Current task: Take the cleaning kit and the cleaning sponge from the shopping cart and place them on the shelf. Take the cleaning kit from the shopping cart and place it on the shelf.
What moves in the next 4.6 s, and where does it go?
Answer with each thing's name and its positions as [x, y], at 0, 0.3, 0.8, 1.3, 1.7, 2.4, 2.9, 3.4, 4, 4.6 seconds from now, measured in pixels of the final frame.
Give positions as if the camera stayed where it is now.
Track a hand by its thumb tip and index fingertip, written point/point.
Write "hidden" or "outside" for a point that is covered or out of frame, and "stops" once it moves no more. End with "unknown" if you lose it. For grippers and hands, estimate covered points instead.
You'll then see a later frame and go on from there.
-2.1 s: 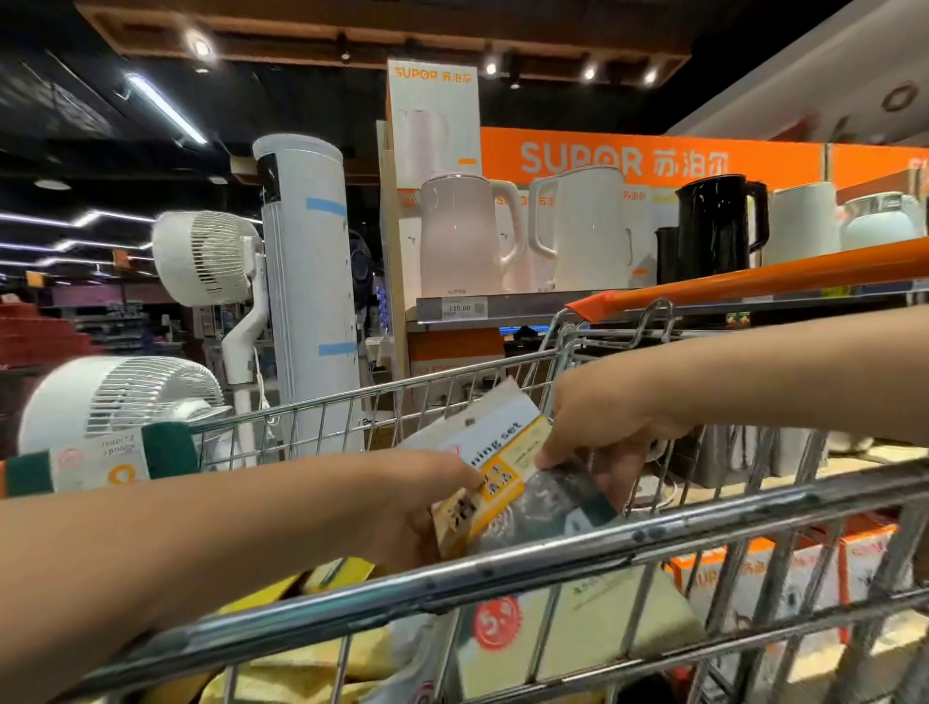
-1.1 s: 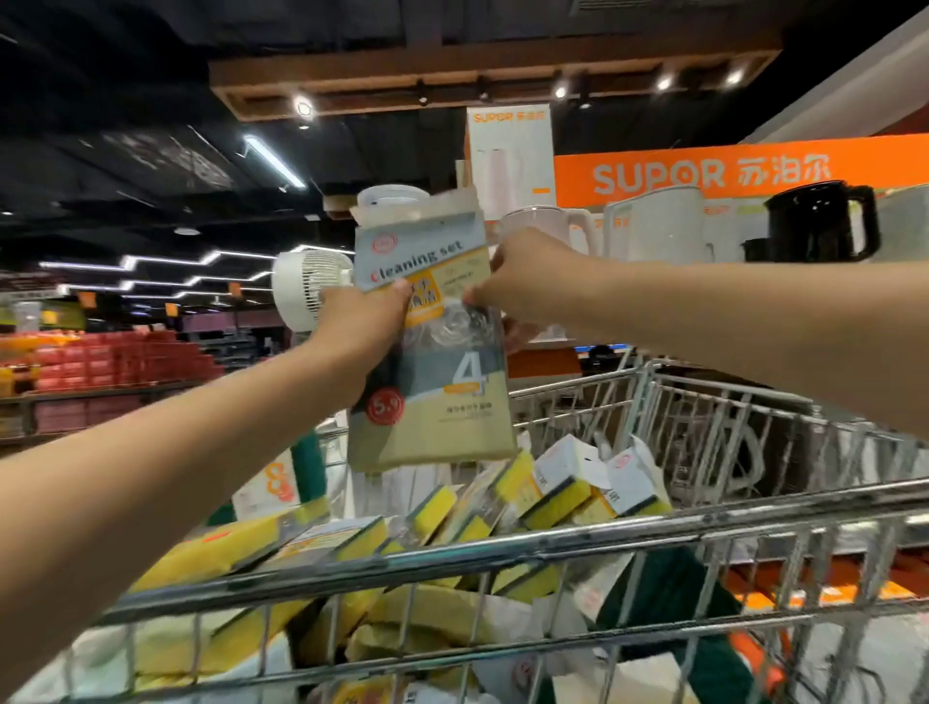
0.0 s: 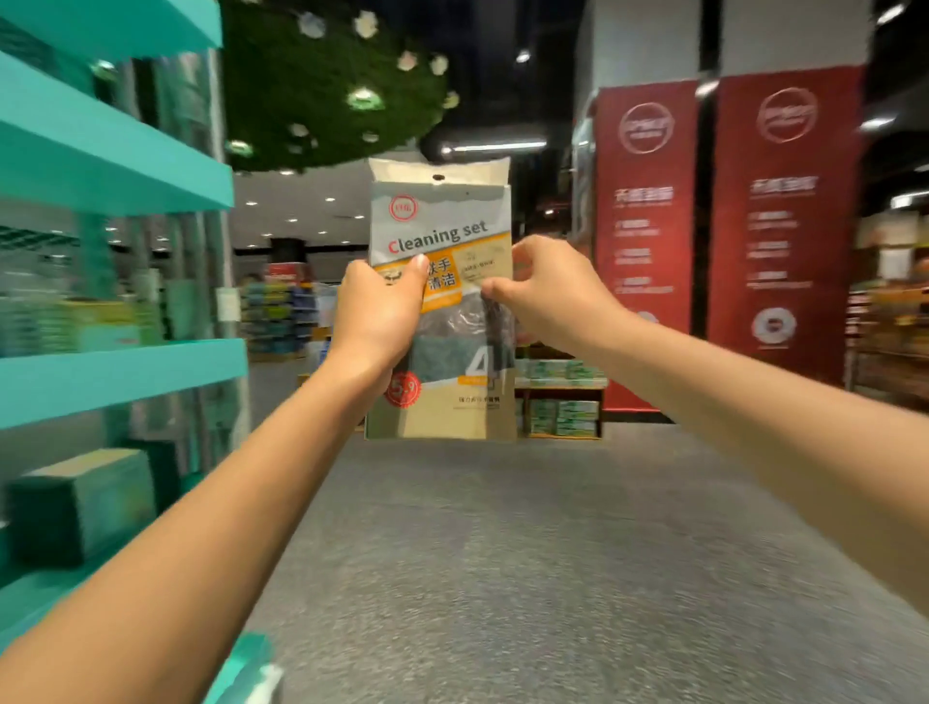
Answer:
cleaning set packet: [441, 302] [290, 482] [220, 621] [208, 631] [195, 624] [184, 628] [191, 618] stops
left hand: [425, 249]/[411, 266] [262, 456]/[241, 451] [181, 666]/[149, 633] [170, 681]/[131, 685] [150, 661]/outside [143, 672]/outside [266, 606]/[275, 612] [801, 395]/[806, 401] unknown
right hand: [478, 275]/[481, 265] [333, 457]/[335, 436] [250, 601]/[250, 568] [238, 622]/[231, 583] [227, 598]/[228, 585] [212, 603]/[222, 591] [333, 576]/[327, 575] outside/[926, 393] unknown

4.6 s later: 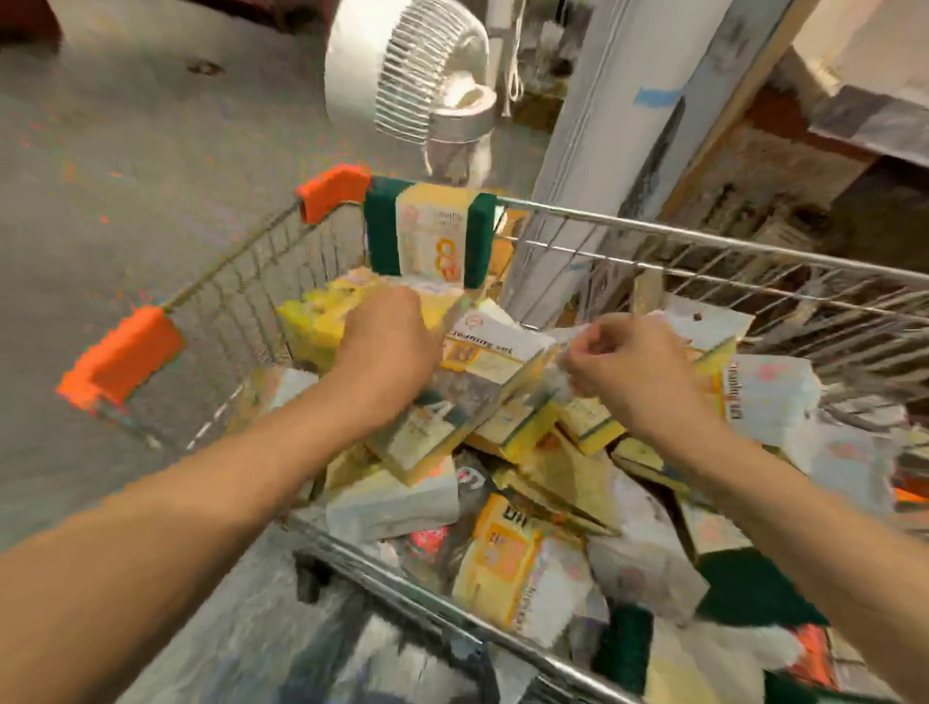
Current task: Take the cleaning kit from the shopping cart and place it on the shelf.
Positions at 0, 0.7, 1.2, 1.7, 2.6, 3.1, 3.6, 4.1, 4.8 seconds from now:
cleaning set packet: [424, 302] [395, 334] [293, 335] hidden hidden hidden hidden hidden hidden
left hand: [437, 319]/[418, 332] [360, 307]/[336, 334] [239, 302]/[220, 337] unknown
right hand: [562, 354]/[565, 369] [394, 332]/[409, 344] [299, 377]/[317, 382] unknown

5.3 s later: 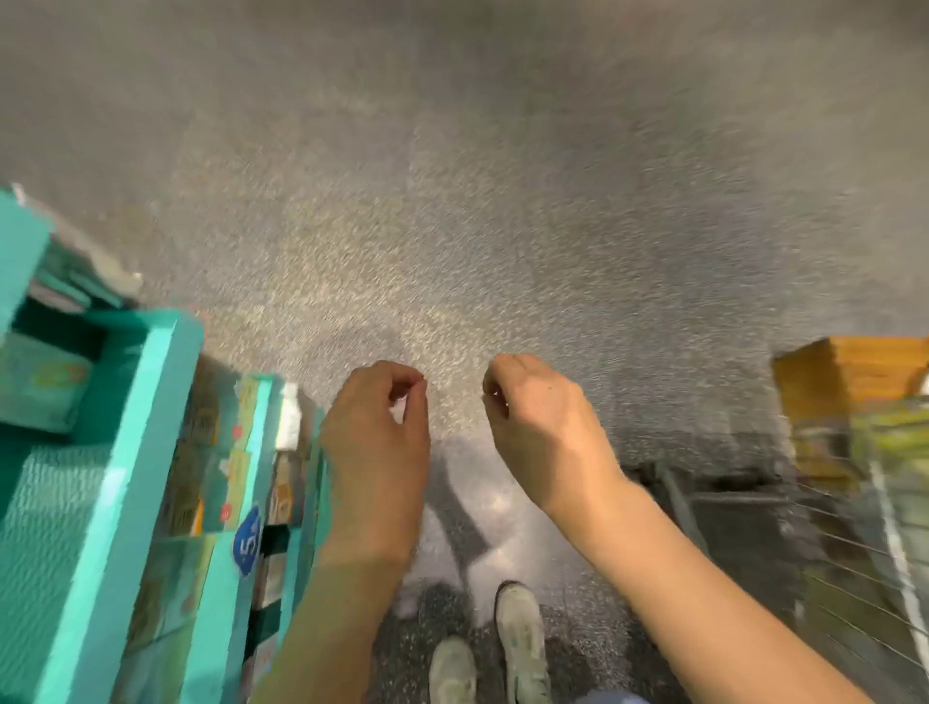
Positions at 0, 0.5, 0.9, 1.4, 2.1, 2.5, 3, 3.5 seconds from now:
left hand: [415, 377]/[425, 377] outside unknown

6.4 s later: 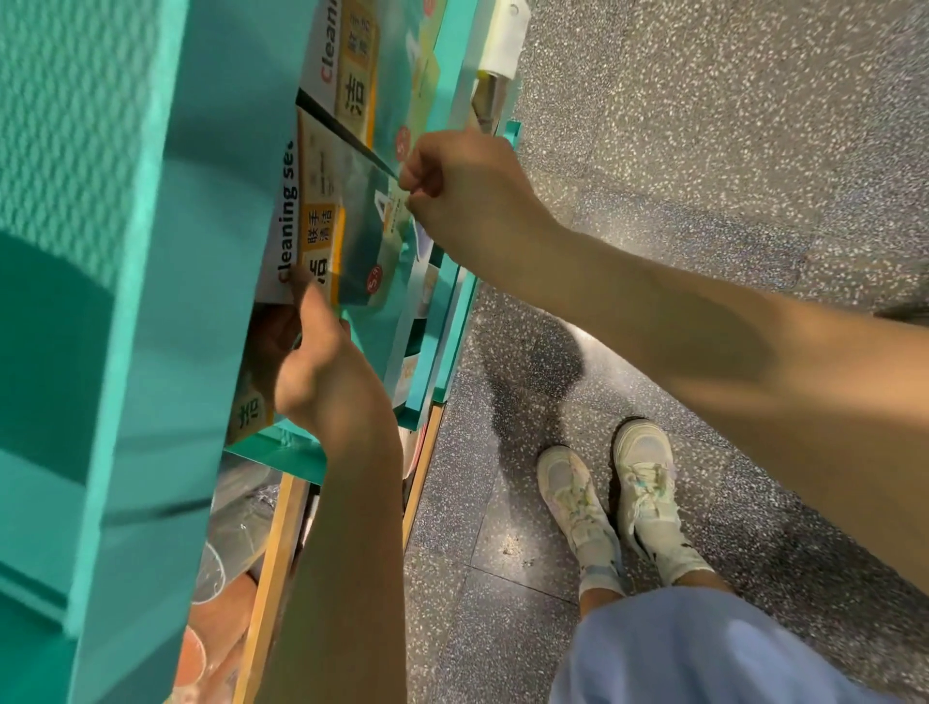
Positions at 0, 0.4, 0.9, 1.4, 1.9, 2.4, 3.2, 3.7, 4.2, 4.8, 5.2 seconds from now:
cleaning set packet: [337, 210] [344, 240] stops
left hand: [302, 281]/[329, 295] [419, 302]/[438, 318] unknown
right hand: [419, 184]/[405, 189] [602, 211]/[586, 232] unknown

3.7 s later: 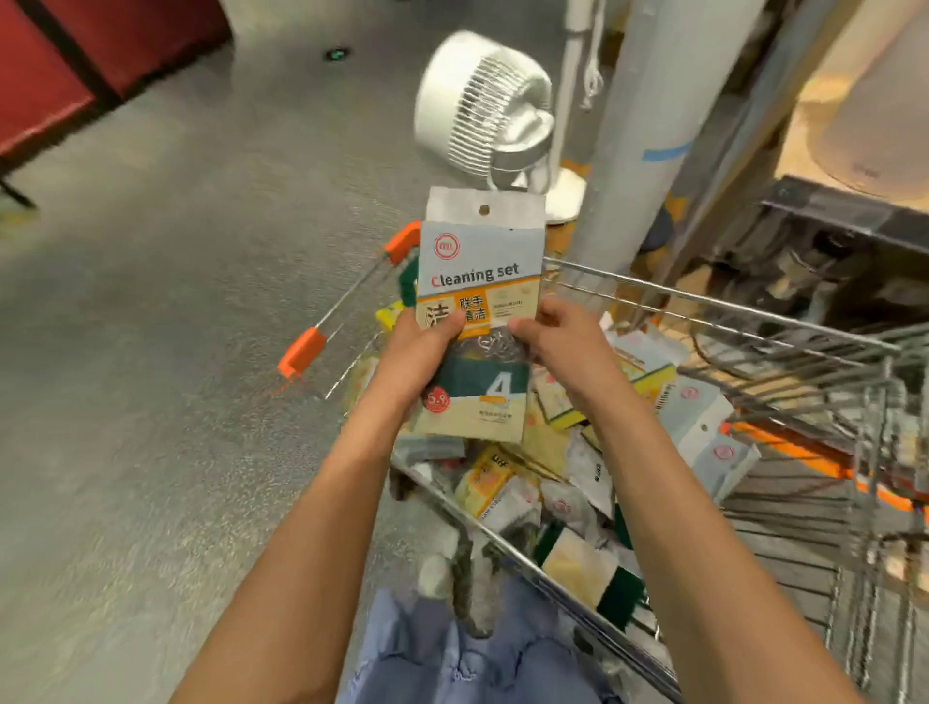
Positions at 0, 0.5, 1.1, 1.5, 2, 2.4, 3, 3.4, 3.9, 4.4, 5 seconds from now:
cleaning set packet: [479, 316] [30, 617] outside outside outside outside outside outside outside hidden hidden
left hand: [462, 312]/[465, 302] [5, 632]/[16, 613] outside outside unknown
right hand: [510, 323]/[499, 305] [99, 585]/[58, 570] outside outside outside outside outside outside outside [315, 568]/[311, 574] [699, 442]/[687, 446]

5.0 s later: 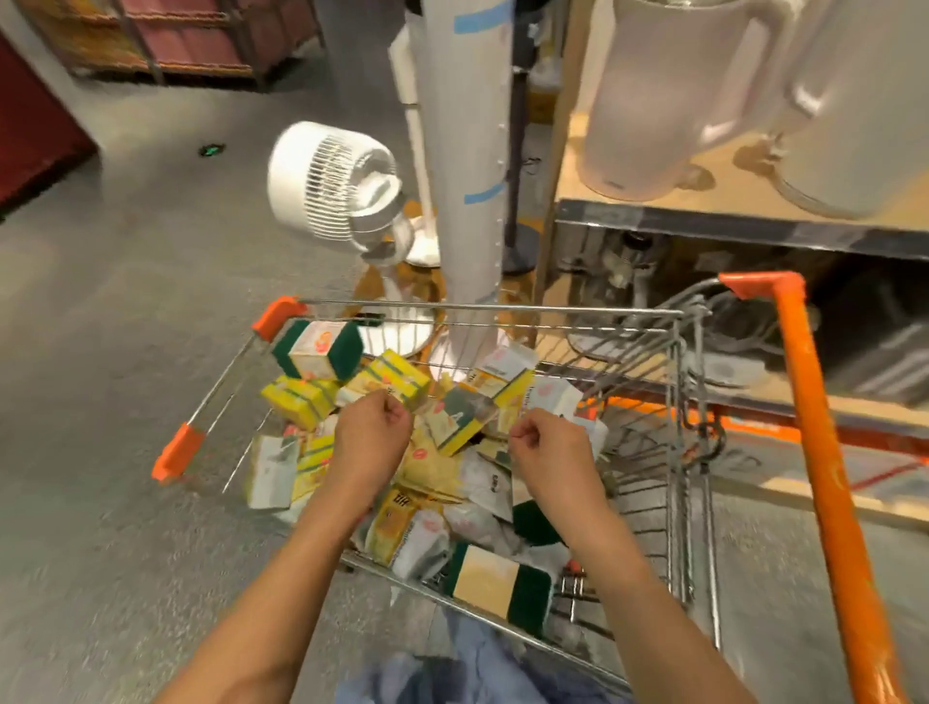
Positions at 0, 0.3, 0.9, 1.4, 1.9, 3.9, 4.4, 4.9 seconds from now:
cleaning set packet: [476, 399] [476, 399] [479, 393] [477, 402] [473, 391] hidden hidden outside
left hand: [396, 410]/[399, 420] [431, 379]/[428, 392] [468, 363]/[460, 374] [468, 387]/[466, 388] [459, 381]/[450, 369] unknown
right hand: [518, 434]/[511, 440] [521, 428]/[518, 430] [484, 397]/[493, 405] [497, 401]/[495, 409] [498, 383]/[500, 393] unknown

